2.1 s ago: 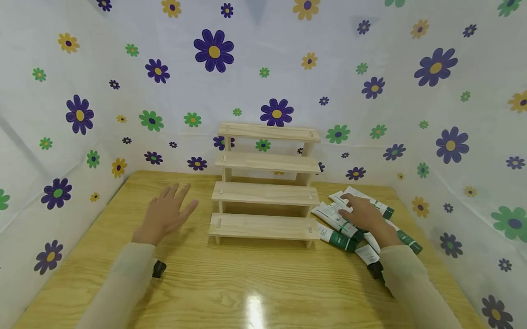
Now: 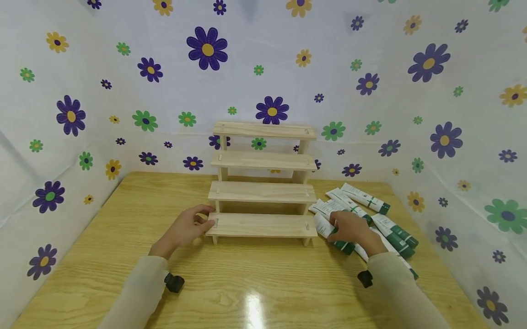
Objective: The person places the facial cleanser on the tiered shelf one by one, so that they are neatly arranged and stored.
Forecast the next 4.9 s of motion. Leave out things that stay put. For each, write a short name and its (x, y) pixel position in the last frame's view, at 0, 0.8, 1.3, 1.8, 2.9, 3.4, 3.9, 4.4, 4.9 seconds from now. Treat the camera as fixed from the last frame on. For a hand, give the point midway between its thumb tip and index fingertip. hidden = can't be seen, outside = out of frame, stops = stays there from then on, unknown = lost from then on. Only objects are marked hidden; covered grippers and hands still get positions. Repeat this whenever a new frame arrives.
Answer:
short white and green cleanser tube: (333, 234) (347, 197) (342, 180) (335, 173) (309, 152) (293, 132) (275, 115) (256, 111) (247, 109)
right hand: (330, 232) (347, 200) (341, 179) (335, 171) (311, 151) (296, 132) (279, 115) (260, 111) (251, 109)

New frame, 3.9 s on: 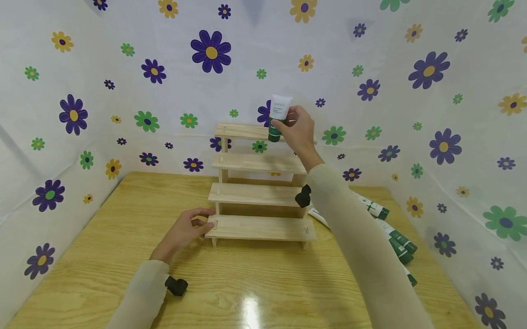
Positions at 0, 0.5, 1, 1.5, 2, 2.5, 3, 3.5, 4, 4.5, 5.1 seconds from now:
short white and green cleanser tube: (278, 118) (259, 114) (250, 112) (243, 110) stops
right hand: (281, 118) (262, 114) (253, 112) (247, 112) (244, 111) (244, 113) (257, 119) (276, 127) (307, 140) (324, 163) (328, 187)

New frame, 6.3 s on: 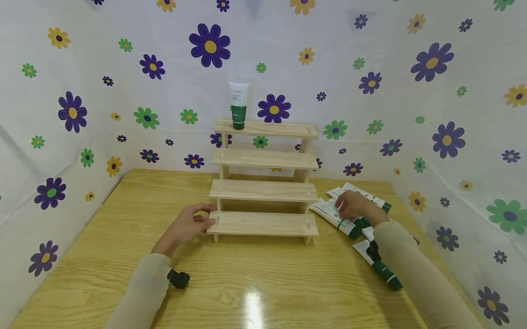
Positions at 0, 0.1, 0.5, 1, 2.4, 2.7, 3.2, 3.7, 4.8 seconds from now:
tall white cleanser tube with green cap: (335, 218) (335, 218) (335, 219) (333, 220) (344, 157) (339, 140) (322, 122) (304, 108) (277, 103)
right hand: (337, 211) (337, 213) (336, 217) (333, 218) (345, 159) (339, 140) (324, 123) (306, 111) (280, 104)

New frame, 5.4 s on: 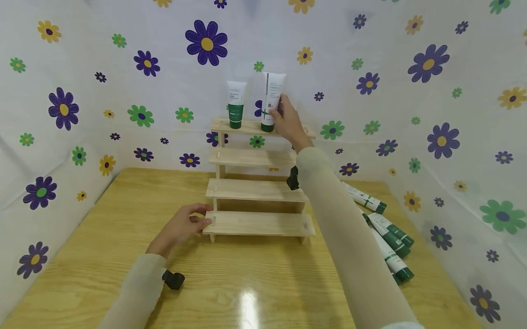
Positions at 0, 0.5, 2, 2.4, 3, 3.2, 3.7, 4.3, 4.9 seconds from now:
tall white cleanser tube with green cap: (345, 205) (345, 205) (345, 205) (346, 205) (345, 204) (345, 202) (351, 173) (343, 140) (334, 115)
right hand: (275, 103) (295, 113) (352, 203) (349, 205) (349, 203) (349, 199) (353, 173) (345, 141) (336, 118)

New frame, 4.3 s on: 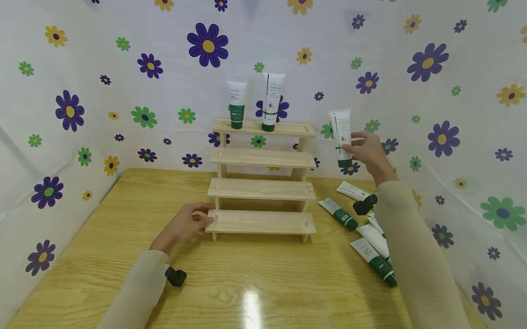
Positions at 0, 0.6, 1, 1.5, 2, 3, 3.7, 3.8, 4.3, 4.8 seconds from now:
tall white cleanser tube with green cap: (343, 139) (333, 114) (320, 107) (310, 106) (306, 106) stops
right hand: (345, 140) (336, 118) (323, 111) (313, 110) (309, 109) (310, 109) (335, 132) (336, 138) (335, 167) (335, 195)

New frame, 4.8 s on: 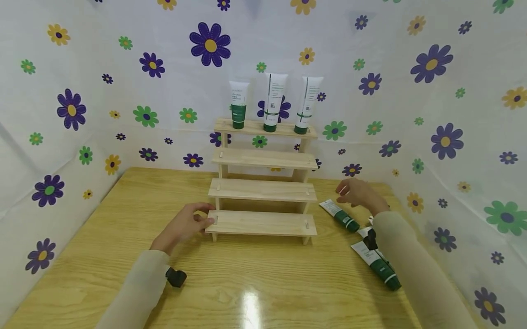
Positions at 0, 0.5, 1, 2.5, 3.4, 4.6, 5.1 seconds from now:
short white and green cleanser tube: (340, 215) (340, 215) (339, 215) (343, 201) (345, 189) (319, 147) (288, 142)
right hand: (337, 196) (339, 210) (339, 212) (342, 200) (344, 187) (320, 146) (290, 141)

